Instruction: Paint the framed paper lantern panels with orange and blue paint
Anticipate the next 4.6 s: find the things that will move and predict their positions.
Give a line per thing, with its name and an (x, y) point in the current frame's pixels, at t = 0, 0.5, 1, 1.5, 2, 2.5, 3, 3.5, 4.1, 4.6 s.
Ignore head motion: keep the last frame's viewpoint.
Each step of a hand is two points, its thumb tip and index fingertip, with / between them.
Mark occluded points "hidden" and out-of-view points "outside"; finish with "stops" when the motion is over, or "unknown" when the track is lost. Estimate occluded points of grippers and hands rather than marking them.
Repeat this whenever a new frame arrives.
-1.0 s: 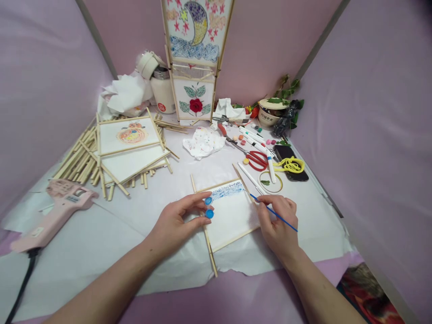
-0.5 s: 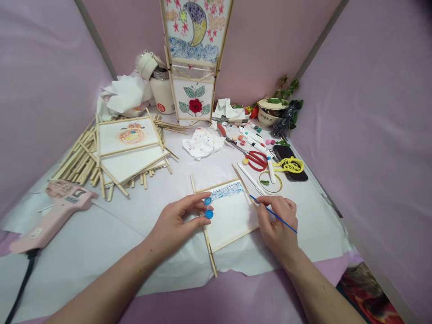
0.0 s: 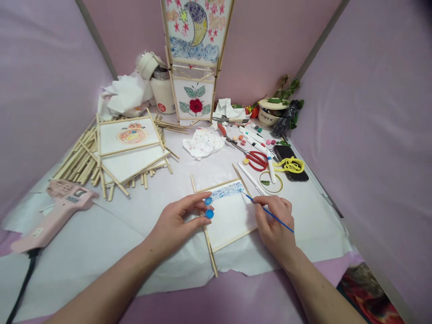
thin blue paintbrush: (267, 212) (268, 210) (264, 215) (267, 223) (253, 251) (260, 247) (259, 220) (252, 224) (246, 227) (245, 226)
right hand: (260, 207)/(254, 205) (260, 206)/(255, 203) (256, 210)/(250, 208) (258, 220)/(251, 216) (242, 238)/(232, 239) (250, 238)/(241, 235) (252, 214)/(244, 212) (246, 216)/(238, 216) (239, 220)/(232, 219) (239, 221)/(231, 220)

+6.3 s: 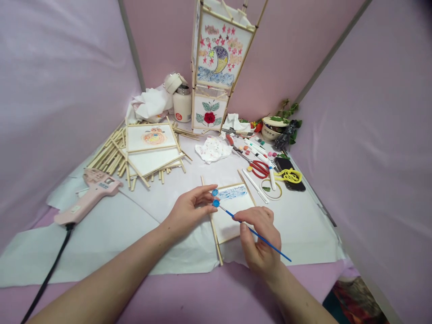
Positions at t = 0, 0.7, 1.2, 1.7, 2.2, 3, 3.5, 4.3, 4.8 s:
thin blue paintbrush: (252, 230) (256, 229) (250, 219) (241, 224) (236, 227) (234, 228) (248, 232) (250, 227) (245, 219)
small blue paint pot with flip lid: (216, 200) (216, 201) (211, 193) stops
left hand: (218, 209)/(218, 188) (216, 209)/(218, 189) (213, 200)/(210, 181) (214, 201)/(210, 181) (214, 201)/(211, 181) (215, 201)/(211, 181) (215, 203)/(213, 183) (214, 205)/(214, 184) (214, 202)/(211, 182)
right hand: (245, 224)/(235, 222) (248, 222)/(240, 219) (244, 214)/(237, 213) (236, 217)/(229, 217) (232, 220)/(226, 220) (229, 222)/(223, 221) (241, 224)/(233, 218) (245, 222)/(237, 217) (240, 215)/(233, 214)

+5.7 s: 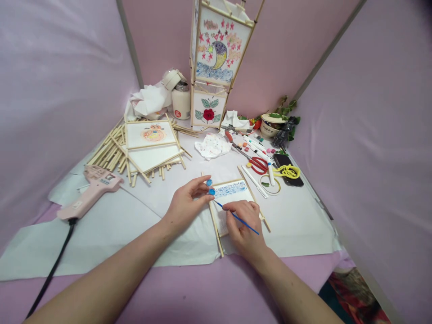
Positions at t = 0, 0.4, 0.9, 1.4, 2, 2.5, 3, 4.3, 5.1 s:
thin blue paintbrush: (236, 216) (242, 213) (238, 215) (233, 217) (235, 216) (234, 216) (239, 217) (264, 220) (257, 219)
small blue paint pot with flip lid: (211, 188) (211, 188) (211, 188) (209, 186) (209, 186) (209, 185) (209, 186) (214, 193) (217, 200)
left hand: (214, 196)/(211, 177) (214, 196)/(211, 177) (214, 195)/(211, 176) (214, 193)/(208, 175) (214, 193)/(208, 175) (214, 193)/(208, 175) (214, 193)/(208, 174) (215, 202)/(216, 182) (216, 206)/(220, 187)
right hand: (231, 212)/(224, 211) (236, 208)/(230, 208) (233, 211)/(226, 209) (228, 213)/(222, 211) (229, 212)/(222, 210) (229, 212)/(222, 211) (232, 213)/(225, 213) (254, 214)/(245, 214) (246, 214)/(237, 213)

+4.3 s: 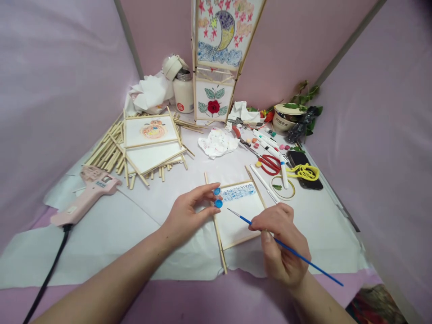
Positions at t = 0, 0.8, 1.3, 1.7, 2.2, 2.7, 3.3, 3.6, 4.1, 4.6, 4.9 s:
thin blue paintbrush: (279, 243) (268, 238) (261, 224) (249, 228) (253, 224) (254, 224) (251, 219) (249, 218) (251, 219) (257, 220) (253, 217)
small blue paint pot with flip lid: (218, 200) (221, 207) (212, 192) stops
left hand: (219, 210)/(220, 186) (220, 214)/(225, 193) (215, 199)/(211, 178) stops
right hand: (265, 232)/(253, 232) (255, 229)/(244, 229) (253, 220)/(242, 216) (242, 224)/(230, 218) (246, 221)/(235, 219) (244, 221)/(235, 219) (244, 217)/(234, 214) (241, 215)/(233, 215) (244, 216)/(234, 216) (247, 214)/(237, 218) (246, 214)/(235, 215)

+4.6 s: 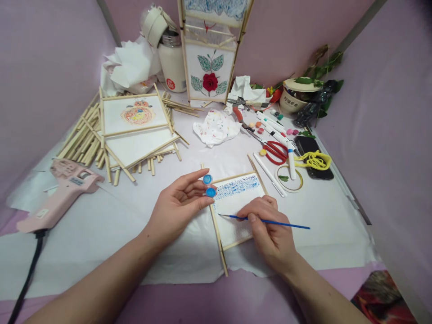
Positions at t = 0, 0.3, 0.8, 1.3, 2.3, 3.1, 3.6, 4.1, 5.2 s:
thin blue paintbrush: (263, 221) (257, 218) (263, 217) (261, 215) (279, 236) (267, 209) (267, 210) (262, 208) (277, 222)
small blue paint pot with flip lid: (209, 187) (210, 187) (210, 188) (210, 187) (220, 203) (213, 192) (213, 192) (213, 192) (218, 199)
left hand: (214, 198)/(208, 172) (214, 198)/(208, 171) (214, 199)/(208, 172) (214, 199)/(209, 172) (218, 212)/(222, 188) (217, 203)/(213, 176) (217, 203)/(213, 176) (217, 203)/(212, 176) (219, 208)/(219, 182)
right hand: (250, 215)/(238, 219) (249, 214)/(236, 215) (250, 211)/(237, 213) (252, 211)/(239, 212) (266, 226)/(248, 225) (258, 203)/(245, 204) (256, 204)/(244, 209) (253, 205)/(242, 206) (270, 216)/(252, 212)

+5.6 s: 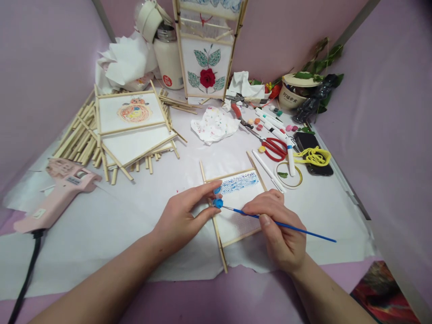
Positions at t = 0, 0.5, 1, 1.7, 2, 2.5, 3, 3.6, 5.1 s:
thin blue paintbrush: (274, 222) (268, 207) (262, 207) (258, 206) (258, 205) (261, 205) (259, 207) (260, 206) (278, 216)
small blue paint pot with flip lid: (218, 199) (210, 187) (210, 188) (211, 187) (210, 188) (211, 188) (210, 188) (211, 187) (216, 195)
left hand: (218, 208)/(221, 183) (214, 198)/(209, 172) (214, 199)/(210, 172) (215, 198)/(210, 172) (215, 198)/(210, 172) (215, 198)/(210, 172) (215, 198)/(210, 172) (215, 199)/(210, 173) (218, 206)/(217, 179)
right hand: (261, 217)/(245, 216) (260, 201)/(246, 203) (251, 202)/(239, 206) (247, 201)/(236, 204) (246, 201)/(236, 203) (249, 201)/(237, 205) (249, 202)/(238, 209) (251, 202)/(239, 207) (272, 209)/(253, 210)

